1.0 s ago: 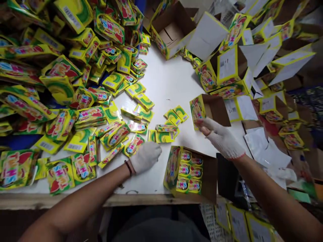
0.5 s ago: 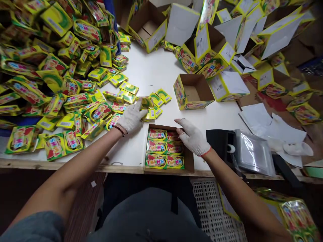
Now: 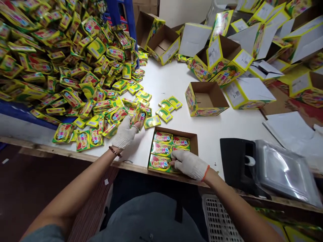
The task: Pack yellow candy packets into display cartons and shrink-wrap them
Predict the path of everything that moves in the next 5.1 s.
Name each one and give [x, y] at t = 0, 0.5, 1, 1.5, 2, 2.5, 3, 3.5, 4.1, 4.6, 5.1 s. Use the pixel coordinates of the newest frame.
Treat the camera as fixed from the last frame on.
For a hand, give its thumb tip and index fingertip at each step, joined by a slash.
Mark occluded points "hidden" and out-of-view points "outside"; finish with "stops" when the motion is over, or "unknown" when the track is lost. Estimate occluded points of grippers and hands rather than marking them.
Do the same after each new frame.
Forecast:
yellow candy packet: [139, 118] [178, 152] [182, 167] [181, 166] [181, 166] [181, 166] [181, 166] [181, 166] [181, 166] [181, 166] hidden
yellow candy packet: hidden [133, 124] [133, 124] [132, 123] [175, 139] [180, 140] [184, 140] hidden hidden hidden hidden
yellow candy packet: hidden [115, 129] [115, 129] [115, 129] [115, 129] [117, 126] [172, 135] [187, 137] [180, 139] hidden hidden
yellow candy packet: [152, 122] [152, 122] [152, 122] [152, 122] [152, 122] [152, 122] [152, 122] [152, 122] [152, 122] [156, 128] [159, 149]
yellow candy packet: hidden hidden hidden hidden hidden hidden [137, 111] [137, 111] [137, 111] [137, 111] [124, 114]
left hand: [140, 122]/[138, 121] [174, 160]/[172, 153] [166, 176]/[160, 170] [135, 131]/[133, 127] [163, 146]/[159, 126] [119, 131]/[111, 134] [169, 144]/[170, 140] [175, 159]/[175, 153] [167, 146]/[165, 147] [156, 132]/[155, 127] [125, 118]/[122, 114]
right hand: [172, 162]/[173, 164] [188, 156]/[182, 155] [185, 165]/[182, 162] [181, 164]/[178, 164] [174, 142]/[173, 137] unknown

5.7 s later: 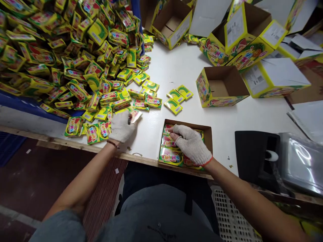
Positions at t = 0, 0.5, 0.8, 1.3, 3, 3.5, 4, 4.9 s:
yellow candy packet: [135, 117] [177, 132] [169, 129] hidden hidden hidden hidden hidden
yellow candy packet: hidden [123, 114] [123, 114] [137, 112] hidden hidden hidden hidden
yellow candy packet: hidden hidden [116, 117] [179, 128] [192, 132] [192, 132] hidden hidden
yellow candy packet: [173, 106] [173, 106] [173, 106] [173, 106] [173, 106] [173, 106] [181, 102] [189, 132]
left hand: [136, 120]/[132, 117] [129, 121]/[121, 116] [115, 121]/[111, 118] [153, 119]/[153, 112] [172, 167]/[172, 167] [171, 105]/[177, 103] [175, 105]/[175, 102] [172, 99]/[176, 91]
right hand: [171, 134]/[166, 132] [182, 131]/[177, 130] [172, 136]/[171, 141] [187, 126]/[185, 127] [190, 157]/[189, 155] [191, 155]/[185, 149] [195, 115]/[186, 106] [191, 140]/[187, 139]

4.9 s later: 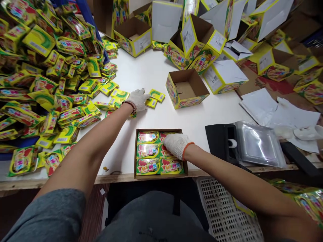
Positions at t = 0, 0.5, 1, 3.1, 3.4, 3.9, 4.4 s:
yellow candy packet: [150, 103] [160, 124] [169, 137] hidden hidden hidden hidden
yellow candy packet: [127, 113] [127, 113] [127, 113] [143, 145] [143, 155] stops
yellow candy packet: [113, 119] [113, 119] [113, 119] [113, 119] [120, 122] [133, 128] [151, 139]
left hand: [146, 108]/[149, 100] [163, 123]/[158, 126] [161, 135]/[160, 133] [147, 150]/[149, 133] [126, 125]/[128, 121] [133, 135]/[131, 123] [145, 145]/[148, 142]
right hand: [169, 147]/[166, 146] [172, 123]/[165, 120] [177, 133]/[172, 132] [160, 143]/[160, 137] [156, 149]/[153, 149] [157, 147]/[157, 152] [158, 139]/[157, 135]

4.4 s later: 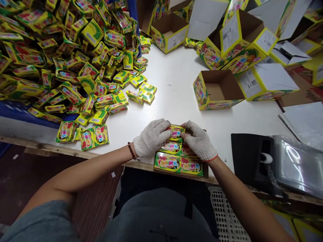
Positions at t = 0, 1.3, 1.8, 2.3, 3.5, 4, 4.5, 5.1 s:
yellow candy packet: [135, 97] [176, 118] [193, 161] [191, 164] [191, 164] [191, 164] [191, 164] hidden
yellow candy packet: hidden [119, 108] [119, 108] [140, 105] [192, 140] [187, 147] [191, 148] hidden
yellow candy packet: [146, 96] [146, 96] [146, 96] [146, 96] [146, 96] [153, 98] [186, 115] [184, 132]
left hand: [168, 137]/[171, 134] [170, 121]/[173, 112] [156, 126]/[160, 119] [140, 108]/[135, 108] [163, 116]/[165, 111] [154, 103]/[151, 97] [186, 120]/[185, 116] [179, 140]/[178, 137]
right hand: [182, 134]/[180, 130] [188, 128]/[186, 123] [200, 157]/[189, 153] [203, 164]/[199, 160] [196, 141]/[187, 137] [191, 144]/[186, 145] [193, 120]/[189, 116] [194, 135]/[189, 131]

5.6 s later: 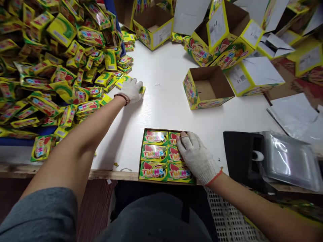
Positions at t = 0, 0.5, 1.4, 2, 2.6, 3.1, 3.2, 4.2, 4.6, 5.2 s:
display carton with candy packets: [168, 156] [168, 156] [169, 156] [169, 157] [169, 157] [170, 156] [168, 155] [167, 154] [167, 151] [170, 163]
yellow candy packet: [141, 90] [139, 100] [174, 154] [164, 146] [161, 171] [163, 181] hidden hidden hidden hidden
left hand: [143, 95]/[142, 87] [143, 103]/[139, 98] [174, 162]/[175, 149] [163, 143]/[166, 137] [134, 151]/[139, 141] [166, 180]/[163, 175] [177, 175]/[175, 168] [187, 145]/[191, 139] [186, 146]/[191, 141] [90, 156]/[93, 149]
right hand: [184, 146]/[178, 137] [185, 144]/[179, 142] [192, 139]/[190, 139] [196, 134]/[189, 132] [166, 160]/[160, 159] [193, 141]/[188, 141] [194, 138]/[191, 138] [193, 144]/[192, 139] [193, 148]/[192, 143] [173, 156]/[171, 139]

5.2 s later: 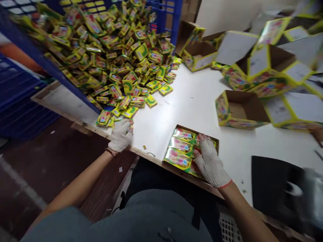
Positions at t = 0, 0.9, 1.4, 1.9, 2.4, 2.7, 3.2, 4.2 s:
yellow candy packet: hidden hidden [160, 131] [169, 124] [178, 141] [179, 142] [179, 142] hidden
yellow candy packet: [119, 122] [147, 120] [162, 119] [162, 119] [167, 112] [173, 111] [182, 130] hidden
yellow candy packet: hidden [142, 110] [142, 110] [142, 110] [142, 110] [142, 110] [145, 113] [211, 133]
right hand: [195, 149]/[196, 135] [172, 135]/[171, 124] [185, 120]/[181, 114] [180, 122]/[176, 113] [182, 141]/[181, 145] [189, 127]/[185, 118] [190, 128]/[188, 130] [207, 132]/[204, 122]

